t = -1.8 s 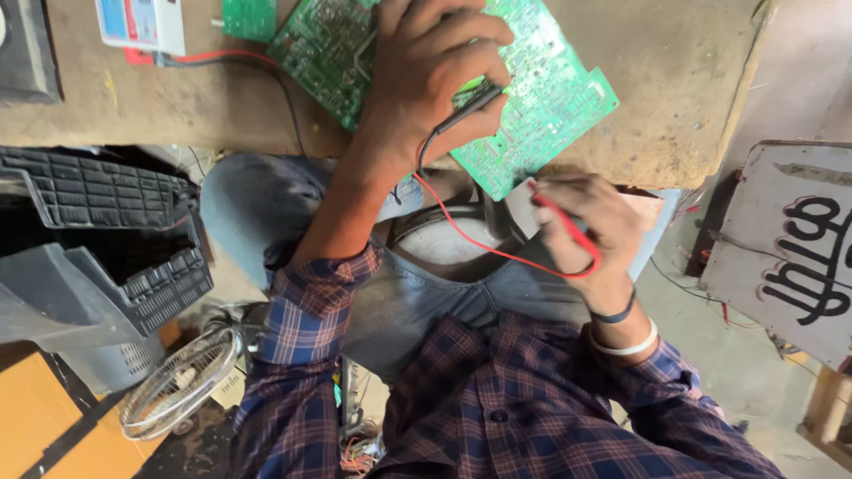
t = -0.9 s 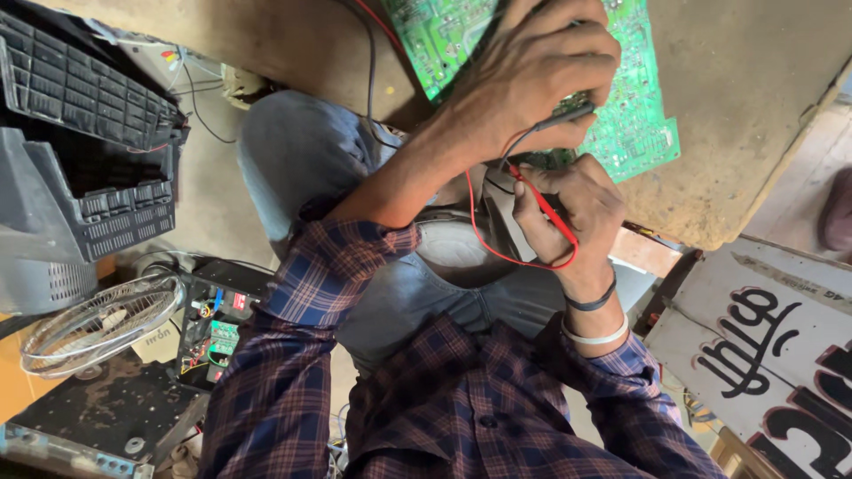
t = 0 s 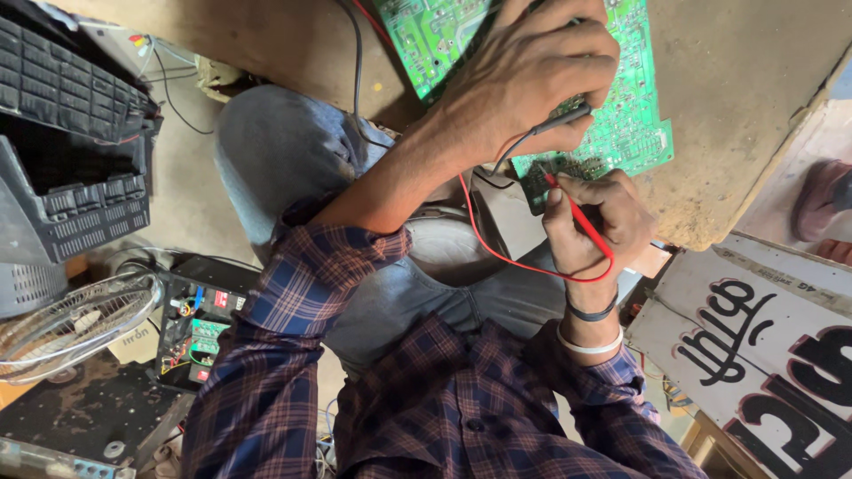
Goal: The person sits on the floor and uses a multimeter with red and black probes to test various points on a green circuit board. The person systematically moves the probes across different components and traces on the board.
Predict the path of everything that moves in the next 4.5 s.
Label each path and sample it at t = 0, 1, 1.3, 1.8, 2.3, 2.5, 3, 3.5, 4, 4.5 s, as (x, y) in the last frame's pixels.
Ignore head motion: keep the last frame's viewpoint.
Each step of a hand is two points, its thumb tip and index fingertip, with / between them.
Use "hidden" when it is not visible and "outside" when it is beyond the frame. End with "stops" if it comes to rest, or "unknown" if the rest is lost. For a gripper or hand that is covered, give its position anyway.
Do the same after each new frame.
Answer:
red test probe: (579, 217) (651, 225) (602, 224) (604, 216) (601, 215) (596, 216) (607, 217) (595, 218) (608, 219) (596, 221)
left hand: (575, 115)/(577, 98) (578, 118)/(586, 100) (580, 114)/(589, 98) (583, 108)/(592, 91) stops
right hand: (556, 187)/(568, 189) (631, 191)/(637, 196) (579, 200)/(590, 193) (586, 183)/(600, 187) (581, 183)/(594, 189) stops

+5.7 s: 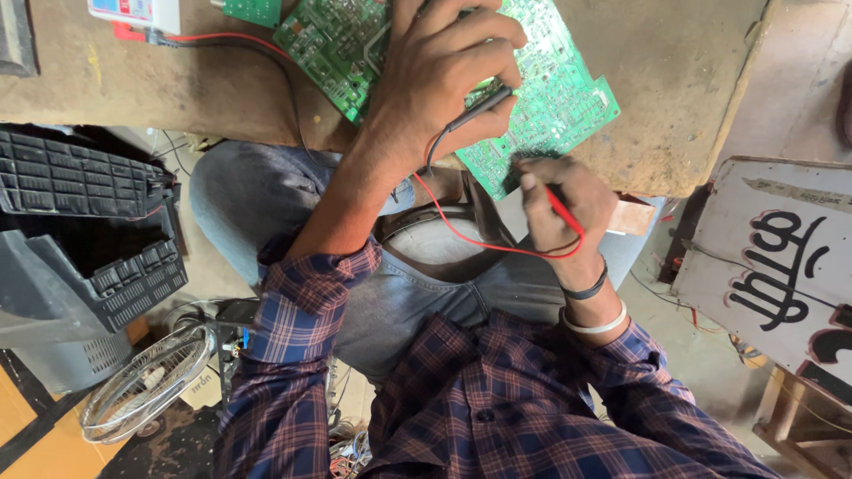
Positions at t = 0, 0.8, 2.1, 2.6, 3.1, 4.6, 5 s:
red test probe: (554, 202) (559, 204) (557, 201) (600, 189) (549, 207) (551, 208) (544, 211)
right hand: (531, 171)/(536, 172) (532, 175)/(536, 174) (534, 166)/(537, 160) (575, 154)/(572, 151) (522, 178)/(529, 179) (526, 174)/(533, 176) (522, 177)/(528, 180)

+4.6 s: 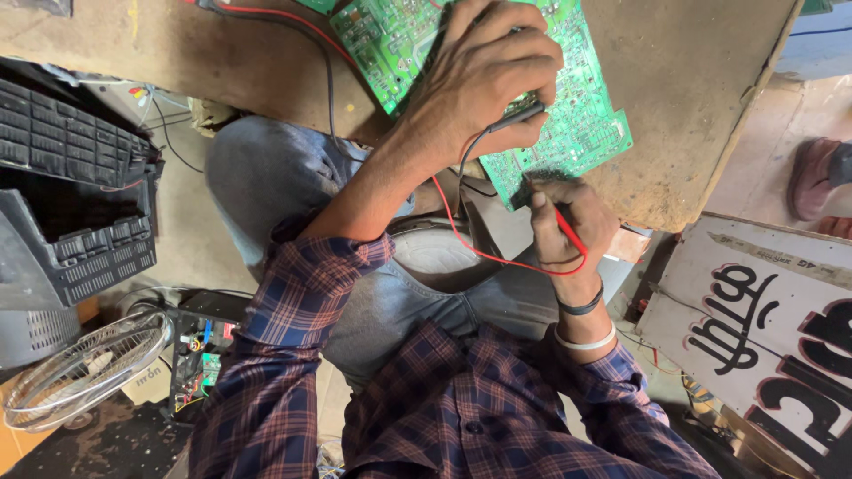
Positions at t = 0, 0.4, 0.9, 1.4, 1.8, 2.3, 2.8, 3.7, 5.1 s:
red test probe: (563, 225) (556, 227) (561, 223) (558, 228) (573, 233) (567, 221) (581, 225) (620, 203) (581, 215)
right hand: (543, 189)/(550, 192) (538, 192)/(544, 196) (538, 192)/(543, 194) (535, 197)/(540, 194) (544, 204)/(553, 200) (541, 199)/(548, 191) (555, 191)/(560, 189) (597, 165)/(603, 169) (557, 181)/(566, 184)

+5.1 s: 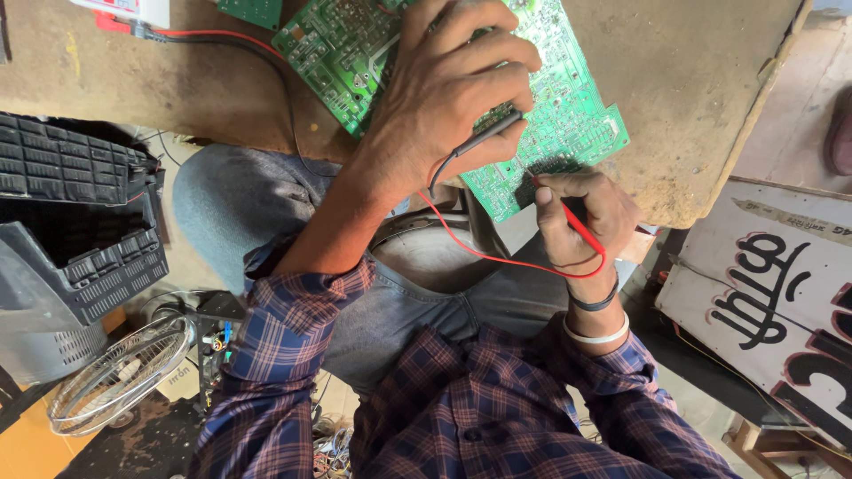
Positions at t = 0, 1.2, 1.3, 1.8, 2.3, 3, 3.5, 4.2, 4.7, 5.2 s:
red test probe: (572, 220) (570, 220) (562, 211) (572, 214) (521, 216) (550, 223) (560, 209) (573, 199) (549, 207) (541, 202)
black test probe: (489, 132) (488, 132) (487, 133) (487, 132) (446, 132) (454, 129) (473, 127) (481, 122) (447, 109) (434, 98)
left hand: (502, 121)/(506, 109) (508, 123)/(506, 109) (505, 127)/(506, 110) (504, 120)/(509, 108) (481, 128)/(480, 110) (488, 119)/(483, 108) (507, 118)/(505, 106) (514, 130)/(506, 114) (476, 116)/(476, 102) (461, 105)/(460, 92)
right hand: (545, 183)/(555, 187) (535, 182)/(549, 187) (535, 183)/(545, 184) (539, 181)/(551, 183) (494, 205)/(501, 189) (520, 206)/(523, 194) (534, 186)/(539, 182) (543, 180)/(546, 174) (532, 208)/(525, 184) (522, 201)/(519, 181)

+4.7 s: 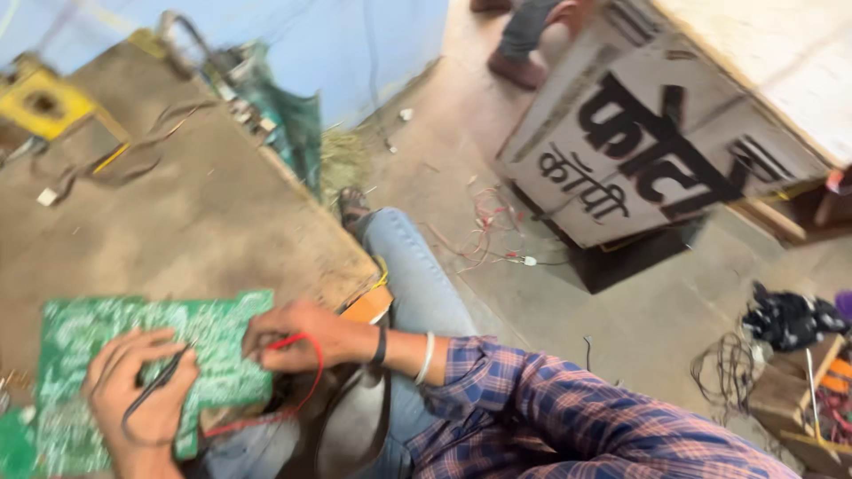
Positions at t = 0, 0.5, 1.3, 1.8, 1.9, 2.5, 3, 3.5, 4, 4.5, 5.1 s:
red test probe: (284, 343) (281, 345) (290, 320) (254, 291) (255, 294) (250, 292) (245, 288) (240, 291) (239, 294) (244, 294) (240, 300)
left hand: (193, 355)/(177, 353) (193, 355)/(180, 353) (184, 349)/(156, 356) (179, 342)/(148, 352) (182, 341)/(151, 351) (187, 350)/(155, 361) (172, 354)/(140, 363) (171, 355)/(138, 364) (177, 353)/(144, 360) stops
right hand: (266, 359)/(251, 352) (261, 362)/(249, 355) (261, 326)/(260, 317) (233, 301)/(235, 290) (236, 303)/(236, 296) (229, 300)/(226, 296) (218, 297)/(227, 289) (215, 302)/(225, 295) (209, 306)/(223, 295) (220, 303)/(223, 292) (216, 310)/(220, 301)

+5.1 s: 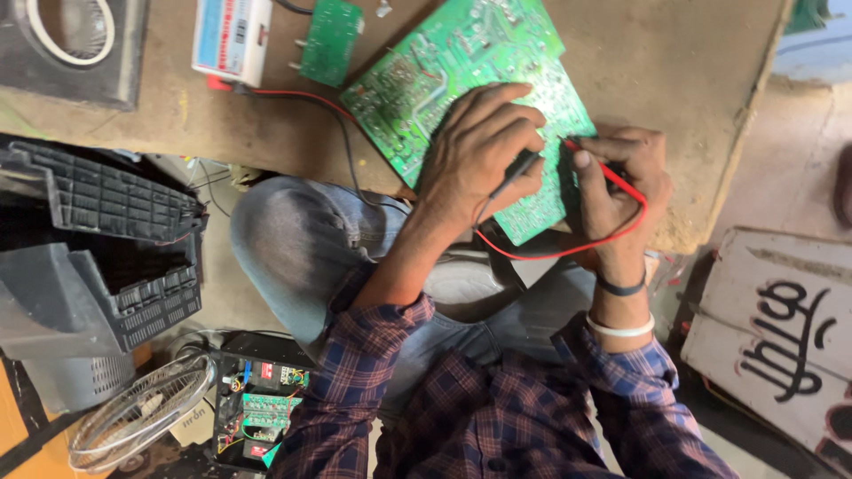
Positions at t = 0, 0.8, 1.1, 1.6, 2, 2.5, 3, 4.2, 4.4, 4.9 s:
red test probe: (607, 173) (608, 174) (605, 173) (606, 170) (619, 176) (640, 215) (605, 176) (580, 156) (545, 151) (493, 158)
black test probe: (514, 174) (514, 177) (513, 177) (515, 174) (517, 172) (517, 173) (518, 172) (369, 126) stops
left hand: (533, 159)/(530, 146) (537, 158)/(533, 148) (535, 158)/(531, 147) (537, 162)/(531, 143) (537, 157)/(530, 144) (535, 159)/(530, 143) (537, 161)/(527, 144) (410, 109)/(400, 99) stops
right hand: (579, 155)/(589, 151) (579, 158)/(590, 148) (575, 158)/(588, 147) (576, 152)/(588, 148) (599, 152)/(608, 152) (627, 199)/(640, 191) (594, 152)/(597, 156) (576, 146)/(570, 141) (536, 145)/(540, 126) (477, 150)/(474, 135)

